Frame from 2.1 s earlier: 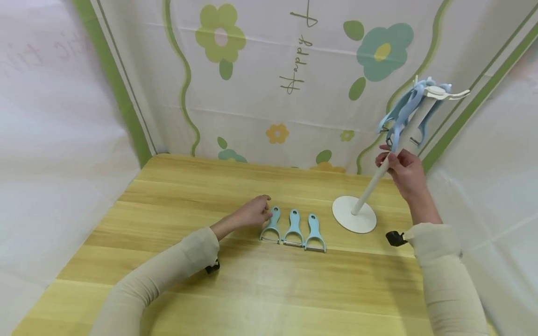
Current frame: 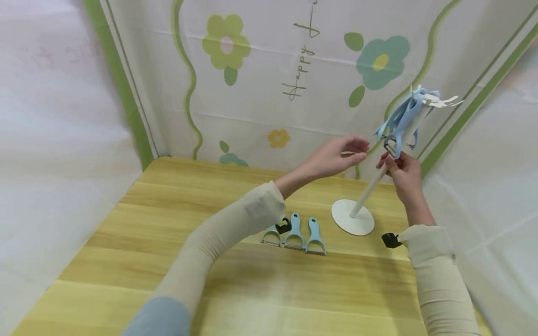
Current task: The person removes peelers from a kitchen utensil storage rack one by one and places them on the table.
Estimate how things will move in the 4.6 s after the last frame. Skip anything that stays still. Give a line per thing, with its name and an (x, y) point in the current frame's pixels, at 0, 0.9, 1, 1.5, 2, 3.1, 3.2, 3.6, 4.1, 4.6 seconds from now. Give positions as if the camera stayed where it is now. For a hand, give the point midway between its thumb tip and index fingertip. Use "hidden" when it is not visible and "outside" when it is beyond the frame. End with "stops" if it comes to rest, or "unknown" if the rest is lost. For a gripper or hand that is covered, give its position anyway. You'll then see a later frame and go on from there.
periwinkle blue peeler: (403, 123) (406, 122) (406, 122) (400, 123) (397, 118) (354, 137) (351, 143) (337, 158) (326, 168) (313, 177)
left hand: (370, 150) (408, 122) (410, 123) (410, 121) (404, 116) (361, 137) (357, 143) (343, 159) (331, 170) (318, 178)

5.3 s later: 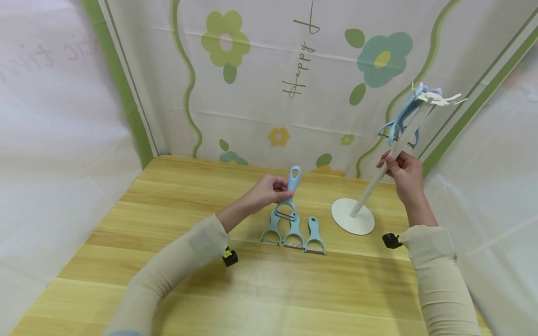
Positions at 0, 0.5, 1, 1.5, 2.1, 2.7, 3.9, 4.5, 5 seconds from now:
periwinkle blue peeler: (290, 193) (274, 200) (258, 208) (252, 215) (250, 219) (249, 223) stops
left hand: (294, 195) (277, 203) (260, 210) (253, 216) (249, 221) (249, 219) (251, 210) stops

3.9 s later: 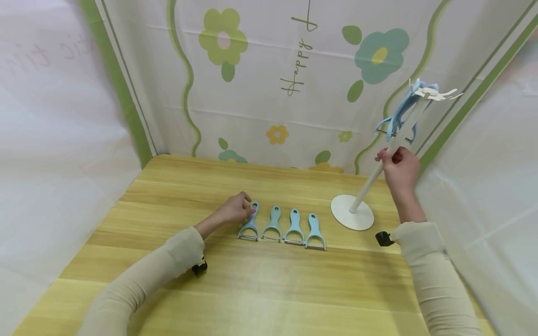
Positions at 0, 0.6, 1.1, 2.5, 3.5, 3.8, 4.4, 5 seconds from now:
light aqua peeler: (398, 114) (398, 114) (398, 114) (398, 114) (411, 118) (405, 119) (408, 112) (376, 120)
left hand: (251, 207) (254, 205) (254, 206) (356, 165) (408, 118) (411, 118) (414, 113) (381, 123)

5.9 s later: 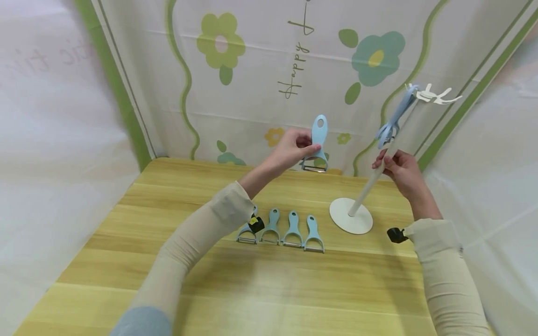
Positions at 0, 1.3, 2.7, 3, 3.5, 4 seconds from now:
light aqua peeler: (317, 145) (260, 179) (229, 216) (227, 218) stops
left hand: (322, 147) (262, 180) (226, 220) (224, 222) (220, 223) (224, 219)
right hand: (383, 157) (384, 156) (384, 157) (383, 156) (382, 152) (387, 145)

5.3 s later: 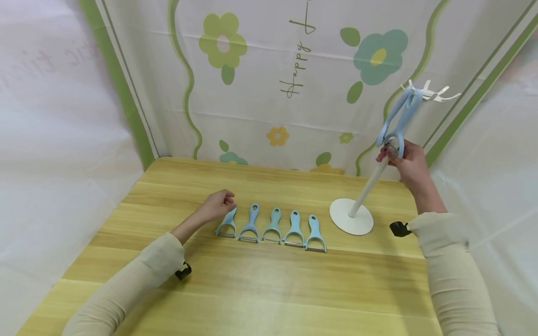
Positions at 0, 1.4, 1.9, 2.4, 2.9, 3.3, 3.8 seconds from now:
left hand: (233, 201) (269, 192) (317, 179) (357, 163) (398, 141) (413, 122) (420, 122)

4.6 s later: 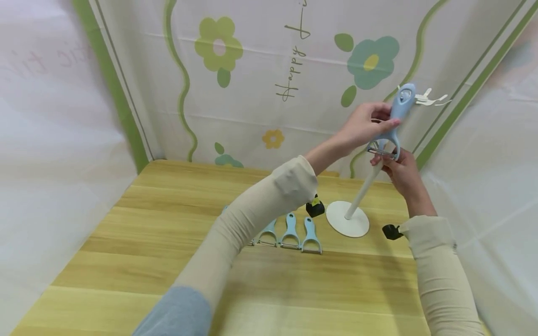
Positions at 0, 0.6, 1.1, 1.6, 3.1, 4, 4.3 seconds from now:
periwinkle blue peeler: (395, 121) (364, 133) (338, 144) (310, 152) (255, 184) (214, 203) (205, 208)
left hand: (403, 119) (371, 131) (344, 142) (317, 151) (258, 182) (216, 202) (206, 206)

